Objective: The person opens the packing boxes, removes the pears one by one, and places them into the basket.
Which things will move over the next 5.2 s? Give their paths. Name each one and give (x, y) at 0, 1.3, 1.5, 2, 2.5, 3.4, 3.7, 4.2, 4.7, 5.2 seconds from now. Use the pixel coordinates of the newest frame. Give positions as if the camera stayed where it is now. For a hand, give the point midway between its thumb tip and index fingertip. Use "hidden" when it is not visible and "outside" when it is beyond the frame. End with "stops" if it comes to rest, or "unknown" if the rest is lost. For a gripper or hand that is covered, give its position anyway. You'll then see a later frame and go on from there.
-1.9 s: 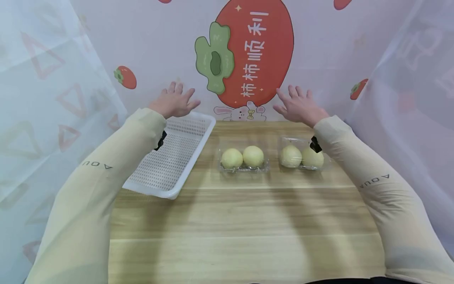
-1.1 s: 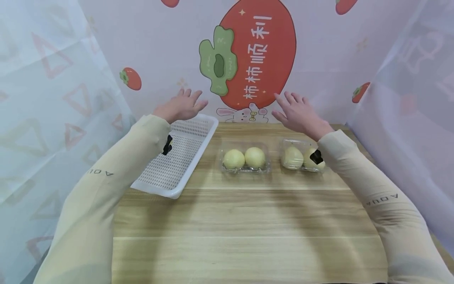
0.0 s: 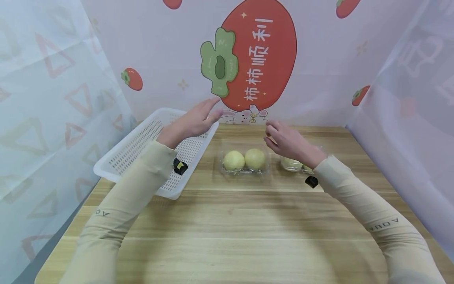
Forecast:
left hand: (217, 104) (231, 132) (232, 136) (235, 148) (229, 150) (227, 160) (226, 162) stops
right hand: (264, 137) (258, 163) (258, 166) (256, 172) (256, 173) (259, 173) stops

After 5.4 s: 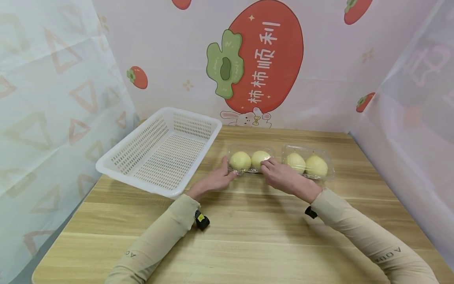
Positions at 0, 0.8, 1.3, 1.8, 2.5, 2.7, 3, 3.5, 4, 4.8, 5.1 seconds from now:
right hand: (264, 174) (264, 174) (269, 166) (268, 156) (269, 141) (269, 138) (269, 131) (270, 124) (270, 126) (266, 140) (264, 145)

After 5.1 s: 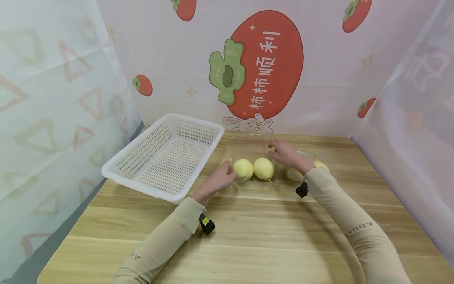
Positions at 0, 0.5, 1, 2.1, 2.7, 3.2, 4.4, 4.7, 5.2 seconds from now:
left hand: (229, 167) (228, 166) (229, 162) (243, 154) (241, 136) (229, 118) (183, 102) (173, 104) (159, 113)
right hand: (266, 150) (266, 154) (265, 152) (247, 156) (236, 159) (233, 163) (230, 165) (229, 166) (229, 169)

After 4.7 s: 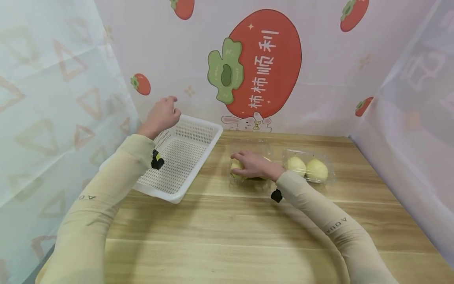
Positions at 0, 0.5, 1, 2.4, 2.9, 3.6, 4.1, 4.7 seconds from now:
yellow pear: (240, 167) (239, 167) (239, 167) (239, 166) (239, 166) (240, 162) (226, 144) (200, 130)
left hand: (171, 103) (157, 113) (152, 113) (144, 117) stops
right hand: (227, 165) (228, 168) (227, 169) (227, 169) (227, 169) (229, 164) (216, 146) (190, 130)

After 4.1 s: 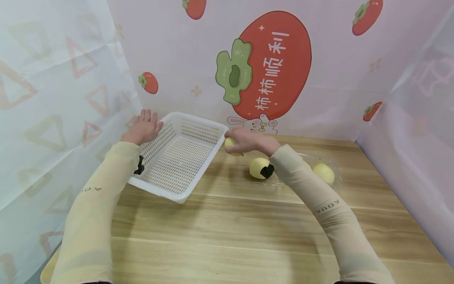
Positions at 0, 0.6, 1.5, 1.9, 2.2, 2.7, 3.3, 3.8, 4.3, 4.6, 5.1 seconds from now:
yellow pear: (233, 145) (208, 131) (193, 132) (187, 135) (182, 136) (181, 140) (181, 147) stops
right hand: (223, 147) (198, 131) (181, 131) (175, 134) (170, 134) (168, 139) (168, 143) (172, 133) (178, 125) (183, 124) (192, 127)

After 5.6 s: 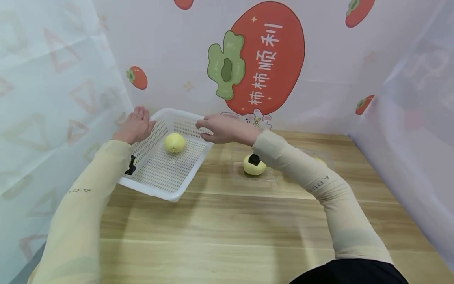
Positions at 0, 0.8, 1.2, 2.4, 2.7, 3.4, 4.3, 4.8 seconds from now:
yellow pear: (255, 164) (255, 164) (255, 164) (252, 166) (252, 166) (252, 165) (245, 150) (237, 142)
right hand: (197, 133) (222, 149) (230, 157) (241, 165) (240, 167) (239, 167) (232, 150) (224, 143)

